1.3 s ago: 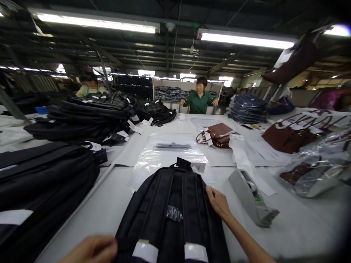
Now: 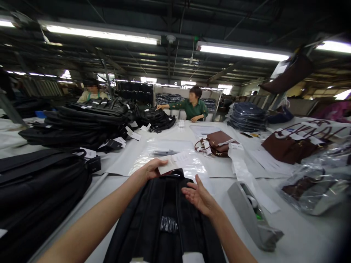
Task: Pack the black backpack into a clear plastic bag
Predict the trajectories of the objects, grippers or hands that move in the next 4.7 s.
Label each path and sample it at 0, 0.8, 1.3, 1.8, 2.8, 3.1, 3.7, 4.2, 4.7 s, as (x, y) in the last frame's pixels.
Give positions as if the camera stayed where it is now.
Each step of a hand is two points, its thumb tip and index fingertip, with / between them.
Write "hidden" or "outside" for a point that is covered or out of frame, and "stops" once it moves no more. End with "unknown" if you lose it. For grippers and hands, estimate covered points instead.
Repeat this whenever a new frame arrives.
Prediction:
white paper hang tag: (174, 162) (175, 173) (172, 188) (173, 194) (173, 202) (174, 202) (172, 209) (176, 204) (171, 202)
right hand: (196, 175)/(190, 181) (183, 163)/(180, 167) (182, 174)/(182, 173) (180, 180)/(183, 173) (179, 179)/(179, 179) (180, 180)/(179, 180) (168, 191)/(168, 189) (178, 185)/(174, 185) (179, 199)/(172, 200)

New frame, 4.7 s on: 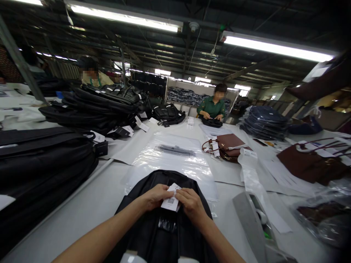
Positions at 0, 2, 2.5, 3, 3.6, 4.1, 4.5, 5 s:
black backpack: (166, 225) hidden hidden (158, 172) (172, 161) stops
white paper hang tag: (172, 199) hidden hidden hidden (177, 183) stops

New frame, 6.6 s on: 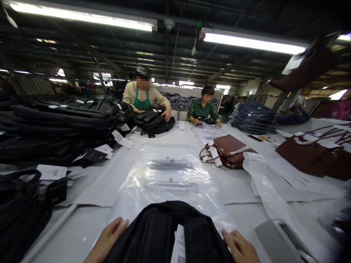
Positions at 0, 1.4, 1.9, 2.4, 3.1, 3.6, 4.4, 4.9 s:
black backpack: (170, 241) (170, 248) outside outside outside stops
clear plastic bag: (171, 208) (170, 221) (169, 245) outside (165, 212) (162, 254) outside outside
white paper hang tag: (179, 245) (178, 248) (176, 236) (174, 223) (167, 189) stops
right hand: (221, 227)/(224, 245) (225, 247)/(220, 249) unknown

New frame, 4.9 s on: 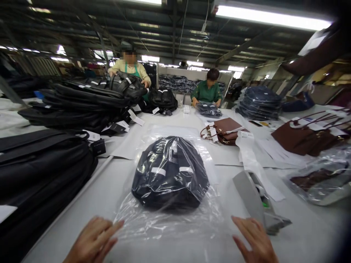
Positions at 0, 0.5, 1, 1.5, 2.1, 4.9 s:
left hand: (116, 223)/(126, 209) (163, 196)/(173, 182) (162, 203)/(174, 200) (160, 207)/(172, 204) (161, 209)/(171, 206) (176, 169)/(179, 165)
right hand: (232, 223)/(229, 211) (182, 194)/(176, 180) (185, 206)/(181, 187) (183, 205)/(180, 186) (188, 223)/(184, 218) unknown

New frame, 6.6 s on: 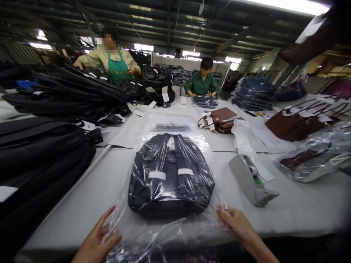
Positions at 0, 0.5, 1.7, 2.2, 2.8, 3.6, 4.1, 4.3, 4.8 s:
left hand: (123, 227)/(115, 207) (111, 237)/(108, 219) (161, 215)/(174, 204) (160, 223)/(175, 221) (160, 226)/(174, 223) (161, 226)/(174, 225) (161, 227)/(174, 226) (161, 226)/(172, 227) outside/(166, 220)
right hand: (217, 208)/(217, 209) (228, 211)/(226, 211) (184, 215)/(178, 201) (184, 212)/(178, 201) (193, 243)/(185, 235) (198, 241)/(190, 232) (194, 224)/(190, 222) (194, 218)/(188, 217) (196, 214)/(186, 213)

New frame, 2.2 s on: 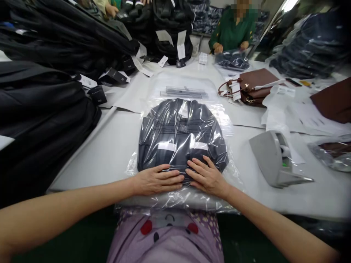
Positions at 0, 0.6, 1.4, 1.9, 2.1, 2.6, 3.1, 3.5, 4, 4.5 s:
clear plastic bag: (182, 153) (182, 158) (182, 158) (181, 158) (181, 155) (181, 154) (182, 151) (183, 145) (183, 140) (182, 139)
left hand: (166, 186)/(182, 188) (166, 189)/(181, 189) (167, 189)/(180, 190) (167, 190)/(180, 191) (168, 190)/(178, 191) (171, 220)/(173, 186) (161, 187)/(163, 189) (167, 171)/(170, 170) (168, 152)/(166, 163) unknown
right hand: (192, 180)/(186, 170) (198, 207)/(191, 199) (204, 208)/(197, 199) (203, 193)/(198, 191) (204, 189)/(196, 187) (206, 185)/(195, 183) (208, 185)/(197, 180) (207, 177)/(199, 172) (202, 156)/(198, 161) (197, 153)/(196, 158)

